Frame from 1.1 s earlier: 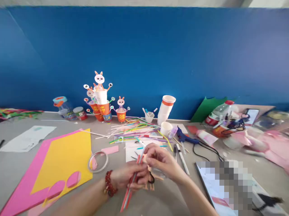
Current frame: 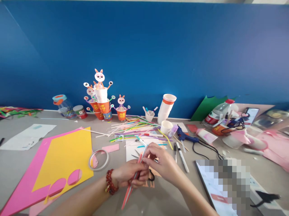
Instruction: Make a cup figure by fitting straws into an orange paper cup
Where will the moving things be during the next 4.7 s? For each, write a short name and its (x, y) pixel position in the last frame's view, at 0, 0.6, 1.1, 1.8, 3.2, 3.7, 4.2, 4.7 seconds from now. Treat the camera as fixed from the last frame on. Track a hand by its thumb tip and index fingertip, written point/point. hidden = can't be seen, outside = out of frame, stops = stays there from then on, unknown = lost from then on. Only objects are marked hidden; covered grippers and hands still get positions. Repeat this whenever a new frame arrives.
bunch of red and white straws: (134, 177) (134, 177) (134, 177) (133, 177) (124, 181) (128, 176) (126, 181) (130, 170)
small clear tape roll: hidden hidden hidden (154, 163) (148, 176) (148, 181) (151, 179) (150, 172)
left hand: (151, 166)/(142, 174) (151, 165)/(142, 174) (150, 165)/(140, 174) (150, 171)/(140, 177) (148, 182)/(136, 183) (147, 180)/(134, 187) (151, 181)/(134, 185) (145, 165)/(140, 171)
right hand: (144, 158)/(145, 162) (145, 158)/(146, 161) (144, 159)/(145, 160) (141, 163)/(145, 163) (146, 166)/(143, 166) (145, 170)/(144, 164) (144, 166)/(145, 168) (148, 159)/(149, 162)

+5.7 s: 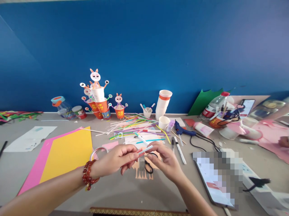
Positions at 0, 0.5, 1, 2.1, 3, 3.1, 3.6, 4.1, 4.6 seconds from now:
bunch of red and white straws: (130, 158) (130, 158) (126, 166) (128, 170) (134, 158) (135, 157) (133, 155) (134, 152) (136, 148)
small clear tape roll: (142, 164) (140, 164) (139, 177) (140, 187) (144, 166) (143, 166) (141, 162) (140, 159) (141, 158)
left hand: (140, 153)/(135, 162) (141, 155)/(135, 163) (139, 162)/(134, 169) (139, 168)/(135, 175) (137, 160)/(144, 153) (138, 159)/(144, 156) (138, 156)/(142, 156) (135, 153)/(141, 149) (134, 150)/(141, 144)
right hand: (148, 155)/(147, 154) (146, 154)/(145, 157) (149, 163)/(139, 161) (151, 178)/(142, 173) (145, 154)/(146, 157) (146, 153)/(146, 156) (144, 151)/(144, 153) (143, 148)/(142, 149) (144, 148)/(142, 140)

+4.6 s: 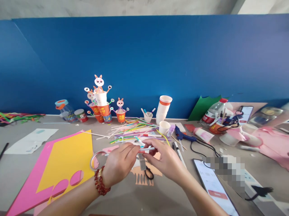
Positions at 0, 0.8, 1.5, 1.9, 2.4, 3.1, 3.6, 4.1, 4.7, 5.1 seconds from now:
bunch of red and white straws: (137, 152) (131, 148) (131, 156) (131, 163) (132, 164) (131, 165) (128, 162) (128, 160) (130, 164) (130, 171)
small clear tape roll: (142, 162) (136, 156) (143, 157) (146, 156) (145, 158) (143, 159) (142, 155) (142, 154) (143, 164) (143, 180)
left hand: (135, 154)/(142, 149) (130, 150)/(137, 143) (136, 149)/(139, 152) (136, 151)/(138, 153) (137, 153)/(139, 152) (135, 152)/(137, 153) (133, 147)/(133, 148) (134, 148)/(135, 152) (141, 154)/(139, 157) (142, 163)/(142, 166)
right hand: (145, 153)/(143, 144) (136, 160)/(137, 156) (142, 159)/(145, 161) (144, 159)/(147, 162) (143, 159)/(147, 164) (141, 159)/(145, 163) (142, 155)/(143, 157) (144, 156)/(145, 155) (145, 156)/(143, 147) (145, 169)/(142, 164)

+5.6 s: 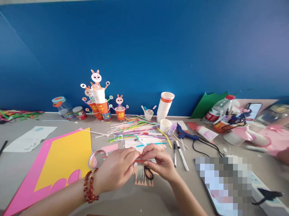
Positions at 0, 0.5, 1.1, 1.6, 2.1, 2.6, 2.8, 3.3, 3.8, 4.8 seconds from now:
bunch of red and white straws: (137, 160) (133, 147) (133, 147) (132, 148) (131, 149) (129, 160) (129, 161) (130, 160) (130, 159) (126, 163)
small clear tape roll: (140, 173) (138, 156) (140, 154) (141, 157) (139, 158) (142, 157) (142, 156) (142, 155) (142, 156) (142, 152)
left hand: (131, 163)/(140, 158) (132, 150)/(139, 143) (134, 149)/(138, 147) (137, 147)/(139, 148) (135, 147)/(137, 149) (134, 148)/(138, 148) (134, 148)/(137, 147) (134, 149)/(136, 148) (134, 148)/(135, 150) (134, 148)/(134, 147)
right hand: (144, 162)/(142, 160) (136, 166)/(139, 157) (141, 159)/(143, 160) (142, 160)/(144, 161) (134, 166)/(139, 160) (140, 161)/(143, 161) (141, 160)/(143, 160) (142, 159)/(143, 159) (141, 160)/(143, 160) (142, 155)/(144, 157)

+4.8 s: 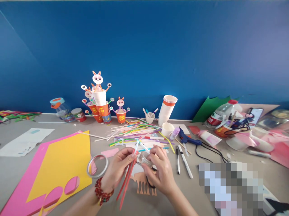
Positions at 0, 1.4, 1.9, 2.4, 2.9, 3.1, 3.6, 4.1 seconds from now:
bunch of red and white straws: (129, 172) (128, 181) (131, 179) (135, 171) (141, 180) (144, 183) (150, 188) (150, 188)
small clear tape roll: (145, 159) (144, 161) (139, 157) (138, 151) (145, 155) (146, 157) (151, 160) (151, 161)
black-handled scissors: (147, 174) (147, 174) (147, 170) (156, 166) (156, 190) (153, 187) stops
left hand: (137, 155)/(136, 153) (137, 162)/(137, 163) (131, 157)/(133, 157) (128, 157)/(130, 153) (132, 162)/(132, 158) (135, 166)/(135, 162) (139, 168)/(139, 167) (141, 169)/(139, 168)
right hand: (145, 163)/(148, 165) (144, 165)/(145, 163) (154, 175)/(156, 171) (160, 172)/(163, 175) (162, 206)/(165, 200) (160, 202)/(162, 197) (158, 198)/(160, 195) (156, 199)/(161, 196)

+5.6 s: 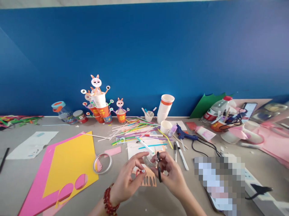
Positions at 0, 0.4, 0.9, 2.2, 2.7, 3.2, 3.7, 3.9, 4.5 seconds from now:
bunch of red and white straws: (140, 172) (130, 160) (138, 162) (134, 157) (135, 163) (137, 164) (138, 158) (137, 158) (137, 154)
small clear tape roll: (151, 159) (151, 160) (152, 157) (149, 156) (148, 154) (148, 155) (150, 156) (151, 157) (161, 154)
black-handled scissors: (158, 164) (163, 160) (161, 163) (154, 163) (153, 162) (156, 161) (159, 162) (159, 162) (165, 157)
left hand: (143, 173)/(144, 172) (133, 162)/(132, 159) (141, 160)/(146, 158) (142, 154)/(142, 156) (142, 152)/(141, 153) (142, 152)/(141, 153) (142, 157)/(145, 156) (142, 156)/(144, 157) (144, 155)/(145, 153)
right hand: (151, 168)/(156, 162) (152, 165)/(157, 159) (153, 164)/(157, 160) (152, 166)/(153, 157) (152, 167)/(152, 157) (150, 162)/(154, 157) (151, 163)/(155, 158) (151, 164)/(155, 158) (162, 160)/(165, 156)

